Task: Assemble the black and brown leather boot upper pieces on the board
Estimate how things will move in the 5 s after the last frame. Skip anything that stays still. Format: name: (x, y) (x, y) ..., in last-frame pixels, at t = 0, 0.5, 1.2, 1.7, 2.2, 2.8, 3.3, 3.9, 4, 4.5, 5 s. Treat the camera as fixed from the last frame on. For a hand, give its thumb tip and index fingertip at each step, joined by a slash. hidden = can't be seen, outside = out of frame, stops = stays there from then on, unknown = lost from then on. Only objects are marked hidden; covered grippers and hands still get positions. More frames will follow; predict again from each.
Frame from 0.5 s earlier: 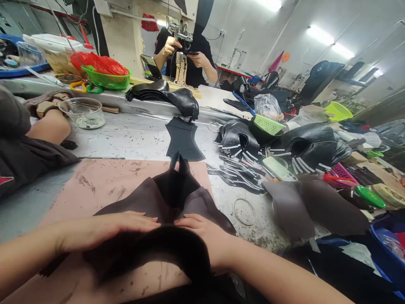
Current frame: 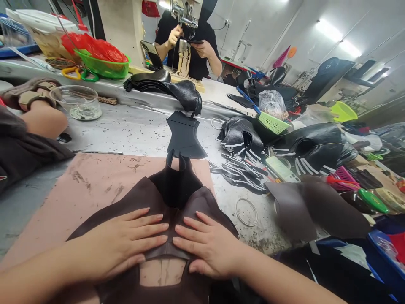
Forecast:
brown leather boot upper: (168, 247) (166, 261) (163, 266) (164, 278) (163, 279) (165, 284) (159, 280) (157, 278) (156, 275) (161, 272) (157, 290)
black fabric collar panel: (176, 183) (174, 190) (176, 192) (177, 192) (176, 192) (173, 190) (171, 198) (171, 198) (171, 198) (161, 201) (147, 213)
left hand: (143, 257)/(170, 240) (139, 282)/(166, 257) (144, 275)/(164, 260) (169, 260)/(164, 268) (169, 255)/(167, 265) (173, 262)/(174, 266) (132, 297)/(163, 270) (125, 290)/(156, 268) (131, 275)/(158, 268) (138, 288)/(156, 257) (142, 292)/(153, 256)
right hand: (185, 272)/(172, 241) (187, 267)/(176, 243) (185, 289)/(178, 252) (179, 260)/(180, 258) (180, 261)/(180, 257) (183, 256)/(179, 253) (178, 295)/(166, 258) outside/(184, 273) (193, 291)/(182, 273) (181, 275)/(164, 266) (174, 269)/(162, 256)

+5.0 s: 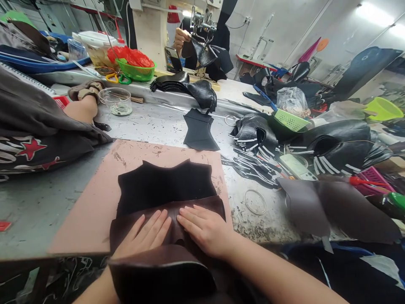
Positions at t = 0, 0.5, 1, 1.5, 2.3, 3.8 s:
brown leather boot upper: (173, 241) (172, 245) (175, 246) (173, 231) (170, 246) (183, 236)
black fabric collar panel: (167, 186) (162, 186) (163, 184) (176, 171) (172, 174) (169, 181)
left hand: (162, 241)/(171, 219) (166, 235)/(171, 210) (164, 233)/(170, 209) unknown
right hand: (187, 228)/(178, 219) (180, 221)/(169, 208) (195, 220)/(193, 194) (184, 210)/(174, 197) (171, 200)/(161, 196) (185, 213)/(169, 202)

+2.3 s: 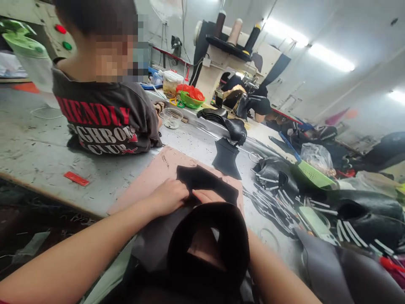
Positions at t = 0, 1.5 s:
brown leather boot upper: (193, 245) (203, 241)
black fabric collar panel: (208, 183) (200, 189)
left hand: (182, 201)/(183, 201) (179, 225)/(193, 210)
right hand: (202, 204)/(194, 198) (208, 222)/(198, 206)

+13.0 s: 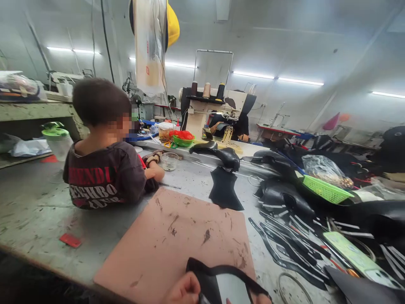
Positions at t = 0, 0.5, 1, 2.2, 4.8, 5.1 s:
black collar panel with grey patches: hidden (216, 291) (207, 297) (218, 302) (200, 259) (195, 259)
narrow black edging strip: hidden (228, 264) (199, 259) (222, 261) hidden hidden

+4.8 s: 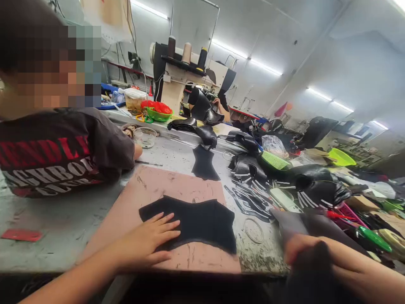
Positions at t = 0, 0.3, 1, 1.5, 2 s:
glossy black leather boot upper: hidden (187, 296) (179, 293) (175, 288) (176, 286)
left hand: (168, 255)/(180, 233) (162, 270)/(177, 253) (144, 302)/(157, 295) (142, 297)/(155, 291) (143, 297)/(158, 291)

